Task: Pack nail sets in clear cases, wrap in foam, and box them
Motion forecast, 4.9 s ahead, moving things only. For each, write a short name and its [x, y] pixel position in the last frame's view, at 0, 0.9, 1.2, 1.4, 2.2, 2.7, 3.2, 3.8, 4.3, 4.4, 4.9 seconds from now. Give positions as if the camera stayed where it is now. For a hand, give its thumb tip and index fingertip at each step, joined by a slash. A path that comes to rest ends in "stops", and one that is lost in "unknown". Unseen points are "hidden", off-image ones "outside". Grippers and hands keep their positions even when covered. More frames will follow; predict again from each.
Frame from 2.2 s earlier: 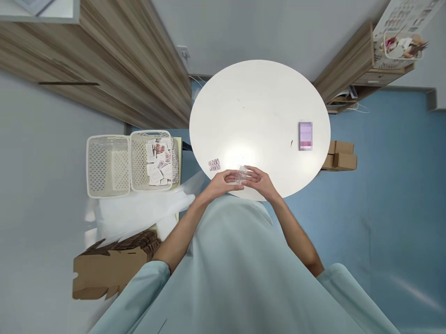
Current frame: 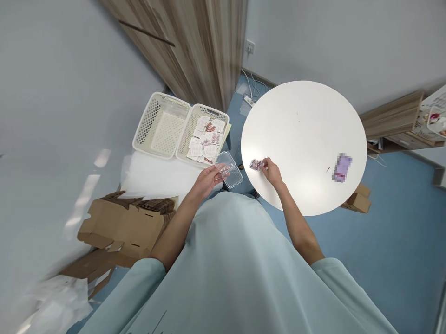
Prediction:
clear plastic case: [228, 170] [279, 179] [282, 180] [282, 180] [278, 185] [278, 183] [279, 183] [279, 182] [277, 181] [275, 179] [257, 168]
card of purple press-on nails: [256, 164] [283, 187] [283, 190] [281, 189] [276, 192] [274, 189] [279, 184] [279, 183] [277, 181] [275, 179] [257, 168]
left hand: [223, 165]/[226, 165] [277, 174]/[279, 171] [280, 174]/[282, 172] [281, 175]/[281, 172] [274, 182]/[275, 180] [270, 181]/[270, 175] [272, 177]/[272, 172] [275, 178]/[271, 169] [271, 184]/[264, 177] [268, 183]/[262, 176] [252, 171]/[251, 169]
right hand: [262, 167]/[262, 163] [289, 188]/[287, 185] [289, 189]/[286, 186] [287, 188]/[283, 183] [291, 172]/[285, 173] [299, 174]/[288, 170] [289, 194]/[284, 189] [287, 191]/[282, 195] [282, 188]/[279, 193] [280, 187]/[276, 192] [260, 175]/[259, 179]

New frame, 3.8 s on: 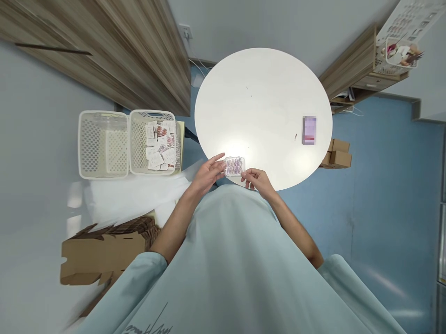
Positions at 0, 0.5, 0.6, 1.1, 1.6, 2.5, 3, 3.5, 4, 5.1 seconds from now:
clear plastic case: [234, 166] [233, 165] [231, 164] [220, 158] stops
card of purple press-on nails: [234, 167] [233, 165] [231, 164] [220, 158] stops
white foam sheet: hidden hidden hidden hidden hidden [139, 198] [136, 197] [106, 202] [161, 159] [245, 148]
left hand: [227, 163]/[226, 155] [226, 171]/[224, 165] [224, 171]/[222, 165] [215, 163]/[214, 161] [212, 166]/[212, 162] [137, 202]/[133, 199] [138, 200]/[140, 196] [117, 208]/[127, 199] [158, 171]/[155, 161] [246, 156]/[242, 154]
right hand: [241, 173]/[242, 178] [238, 171]/[240, 176] [235, 171]/[238, 176] [226, 164]/[226, 169] [227, 165]/[228, 172] [161, 188]/[167, 190] [158, 192]/[161, 194] [108, 195]/[121, 185] [169, 158]/[177, 160] [256, 160]/[254, 160]

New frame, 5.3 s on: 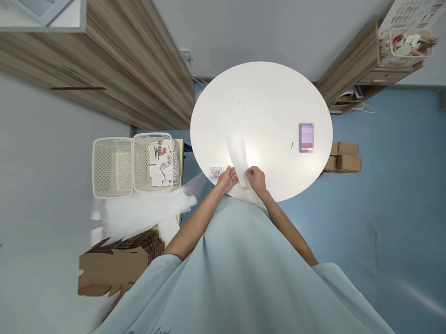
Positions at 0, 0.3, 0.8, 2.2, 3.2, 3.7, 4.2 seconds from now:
clear plastic case: [216, 173] [216, 173] [216, 173] [233, 176] [239, 177] hidden hidden
card of purple press-on nails: [216, 173] [216, 173] hidden hidden [239, 178] hidden hidden
white foam sheet: [238, 161] [239, 161] [240, 163] [250, 166] [246, 160] [240, 156] [240, 159]
left hand: [234, 165]/[238, 168] [242, 171]/[239, 175] [234, 166]/[228, 168] [228, 184]/[233, 168] [233, 180]/[234, 169] [233, 177]/[233, 176] [232, 177]/[233, 178]
right hand: [248, 172]/[246, 173] [243, 174]/[243, 174] [258, 166]/[257, 167] [267, 179]/[271, 178] [242, 182]/[242, 184] [232, 183]/[231, 186] [247, 178]/[250, 176]

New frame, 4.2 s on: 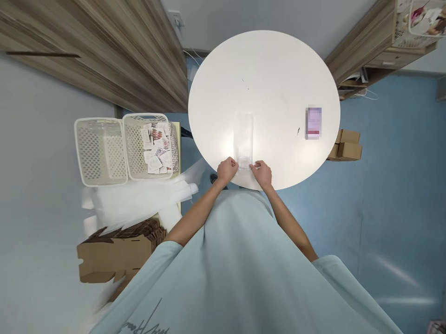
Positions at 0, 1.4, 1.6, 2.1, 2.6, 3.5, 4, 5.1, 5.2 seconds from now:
white foam sheet: [243, 145] [244, 149] [244, 149] [244, 142] [245, 140] [244, 153] [245, 147] [243, 160] [243, 156]
left hand: [236, 164]/[236, 165] [240, 175]/[248, 163] [242, 171]/[246, 161] [238, 158]/[236, 153] [238, 153]/[241, 150] [241, 170]/[241, 159] [241, 154]/[233, 160] [243, 167]/[243, 159] [245, 160]/[242, 158]
right hand: [251, 165]/[254, 163] [253, 175]/[246, 164] [252, 171]/[248, 162] [250, 158]/[250, 158] [250, 156]/[250, 150] [247, 170]/[247, 162] [251, 155]/[250, 156] [246, 168]/[245, 161] [249, 161]/[247, 156]

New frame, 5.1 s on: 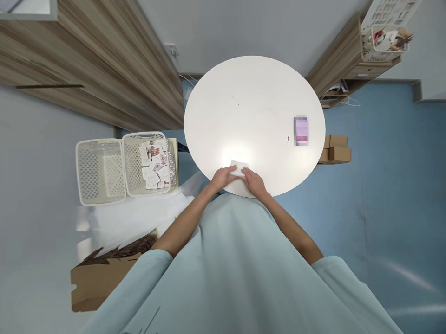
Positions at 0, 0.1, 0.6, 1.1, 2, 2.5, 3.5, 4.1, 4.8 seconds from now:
white foam sheet: [239, 169] [238, 166] [238, 160] [227, 166] [221, 173] stops
brown foldable cardboard box: [105, 285] [105, 285] [105, 285] [105, 285] [105, 285] [105, 285] [116, 287] [100, 310] [159, 220]
left hand: [239, 176]/[239, 169] [240, 169]/[238, 167] [240, 161]/[233, 155] [220, 167]/[219, 166] [216, 175]/[212, 172] [161, 251]/[156, 245] [140, 283]/[148, 276] outside [159, 267]/[172, 251]
right hand: [242, 177]/[240, 170] [244, 170]/[242, 165] [246, 160]/[242, 154] [230, 175]/[229, 169] [230, 188]/[228, 177] [184, 237]/[181, 222] [153, 283]/[150, 276] [155, 284]/[155, 279] [199, 227]/[208, 219]

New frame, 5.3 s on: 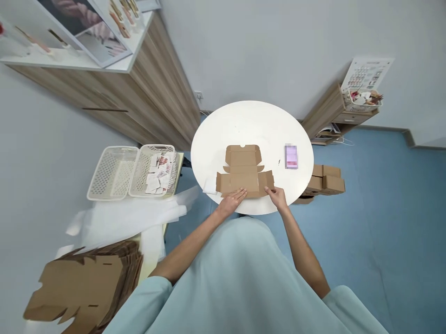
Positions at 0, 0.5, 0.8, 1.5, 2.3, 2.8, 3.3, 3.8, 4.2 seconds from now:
brown foldable cardboard box: [244, 174] [251, 175] [250, 176] [250, 176] [251, 173] [251, 182] [250, 180] [247, 181] [246, 182]
left hand: [238, 198]/[249, 193] [243, 198]/[247, 188] [232, 196]/[239, 192] [234, 189]/[233, 176] [241, 184]/[237, 182] [235, 185]/[236, 187] [232, 186]/[237, 174] [231, 191]/[238, 177] [231, 191]/[238, 178]
right hand: [265, 186]/[266, 192] [271, 178]/[276, 170] [255, 177]/[260, 165] [252, 197]/[257, 172] [253, 196]/[258, 172] [266, 188]/[270, 179] [267, 189]/[267, 186] [265, 193]/[266, 190] [256, 192]/[257, 194]

